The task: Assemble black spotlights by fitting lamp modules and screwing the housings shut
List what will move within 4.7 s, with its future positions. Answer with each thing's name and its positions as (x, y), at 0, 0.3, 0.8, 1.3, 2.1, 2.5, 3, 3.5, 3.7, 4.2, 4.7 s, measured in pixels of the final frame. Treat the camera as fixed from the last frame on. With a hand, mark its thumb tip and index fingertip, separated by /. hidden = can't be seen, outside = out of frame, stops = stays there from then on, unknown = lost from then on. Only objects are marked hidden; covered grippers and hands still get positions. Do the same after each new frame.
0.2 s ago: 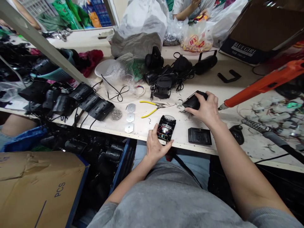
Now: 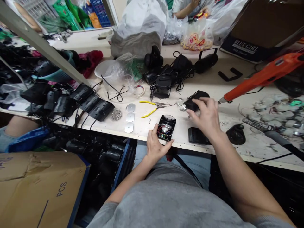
black power cord with plug: hidden hidden hidden hidden (154, 160) (139, 129) (141, 126) stops
left hand: (172, 138)/(156, 123) (173, 143)/(157, 126) (155, 152)/(158, 145) (166, 152)/(169, 150) (145, 156)/(150, 158) (128, 120)/(136, 122) (158, 136)/(153, 122) (174, 138)/(162, 128) (174, 137)/(160, 126) (174, 135)/(161, 124) (175, 134)/(159, 117)
right hand: (187, 111)/(191, 102) (180, 133)/(177, 131) (177, 137)/(176, 138) (176, 133)/(174, 128) (176, 131)/(173, 125) (176, 131)/(173, 125) (175, 132)/(174, 125) (177, 130)/(177, 122) (176, 128)/(176, 122) (175, 127)/(175, 123) (180, 121)/(177, 120)

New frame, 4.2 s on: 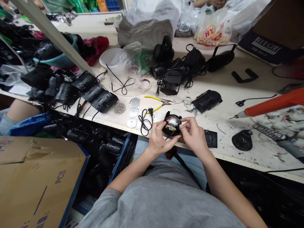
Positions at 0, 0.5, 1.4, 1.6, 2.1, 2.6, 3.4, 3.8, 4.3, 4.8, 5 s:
left hand: (179, 134)/(167, 122) (180, 133)/(165, 115) (178, 134)/(167, 120) (176, 135)/(169, 121) (177, 135)/(164, 116) (179, 134)/(164, 116) (176, 134)/(167, 115) stops
right hand: (181, 126)/(180, 122) (186, 120)/(183, 120) (177, 122)/(178, 123) (178, 122)/(178, 124) (178, 123)/(176, 121) (178, 121)/(177, 124) (178, 120)/(177, 120) (176, 119)/(177, 120) stops

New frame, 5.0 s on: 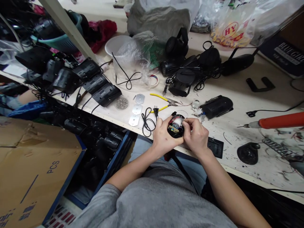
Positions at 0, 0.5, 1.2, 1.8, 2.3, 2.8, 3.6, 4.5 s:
left hand: (182, 136)/(172, 116) (183, 136)/(172, 117) (183, 137)/(169, 112) (184, 138)/(174, 117) (186, 141)/(170, 115) (174, 121)/(173, 119) (178, 122)/(176, 121) (176, 132)/(174, 123)
right hand: (185, 122)/(183, 122) (185, 123)/(183, 125) (187, 124)/(183, 125) (189, 125)/(185, 127) (190, 128)/(184, 129) (187, 127)/(185, 128) (185, 125)/(181, 127) (185, 125)/(181, 128)

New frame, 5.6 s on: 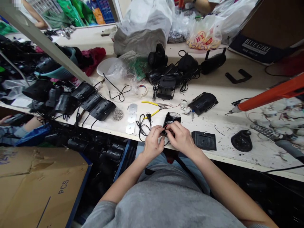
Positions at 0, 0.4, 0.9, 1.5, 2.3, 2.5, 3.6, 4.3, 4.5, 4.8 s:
black housing cover: (203, 103) (203, 103) (203, 103) (203, 103) (203, 103) (203, 103) (203, 103) (200, 104) (208, 98) (188, 110)
left hand: (162, 136)/(165, 130) (161, 135)/(167, 131) (162, 137)/(165, 134) (162, 138)/(165, 134) (163, 138)/(166, 125) (164, 138)/(167, 126) (163, 138)/(168, 129) (161, 138)/(160, 123) (162, 138)/(159, 123) (169, 142)/(166, 137)
right hand: (168, 129)/(166, 131) (169, 132)/(165, 133) (169, 132)/(165, 135) (164, 133)/(166, 135) (165, 133)/(166, 136) (166, 133)/(166, 136) (170, 132)/(164, 129) (192, 110)/(206, 95) (194, 109)/(212, 90) (181, 123)/(194, 102)

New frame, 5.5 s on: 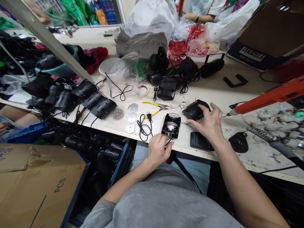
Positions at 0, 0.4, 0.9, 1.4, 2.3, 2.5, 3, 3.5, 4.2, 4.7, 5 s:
black housing cover: (196, 111) (198, 110) (198, 110) (198, 110) (194, 111) (202, 108) (177, 127) (177, 125) (174, 124) stops
left hand: (171, 141)/(169, 141) (170, 141)/(170, 142) (170, 141)/(173, 140) (169, 141)/(172, 141) (167, 140)/(170, 140) (167, 140)/(169, 142) (169, 141)/(165, 142) (169, 141)/(165, 143) (169, 142)/(166, 144) (165, 136)/(164, 120) (167, 135)/(167, 125)
right hand: (186, 121)/(197, 107) (172, 140)/(177, 113) (171, 141)/(175, 114) (170, 141)/(175, 113) (186, 117)/(202, 101) (191, 116)/(212, 99) (174, 139)/(187, 119) (173, 137)/(186, 115) (173, 137)/(180, 115) stops

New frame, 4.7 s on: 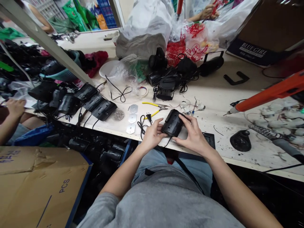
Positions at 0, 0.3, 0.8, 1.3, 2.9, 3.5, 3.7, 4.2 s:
black spotlight housing with lamp module: (171, 124) (171, 124) (171, 123) (152, 113) (147, 112) (146, 109) (145, 110) (159, 132)
black housing cover: (173, 124) (173, 123) (174, 121) (156, 110) (150, 117) (152, 117) (150, 119) (166, 136)
left hand: (165, 135)/(163, 119) (167, 135)/(167, 125) (177, 128)/(167, 117) (155, 116)/(154, 113) (140, 104)/(150, 106) (147, 110)/(155, 115) (147, 116)/(149, 110) (151, 129)/(169, 126)
right hand: (173, 136)/(178, 115) (173, 137)/(178, 115) (172, 135)/(173, 113) (156, 123)/(161, 114) (150, 124)/(156, 110) (157, 124)/(154, 131) (155, 128)/(156, 138) (174, 107)/(160, 114)

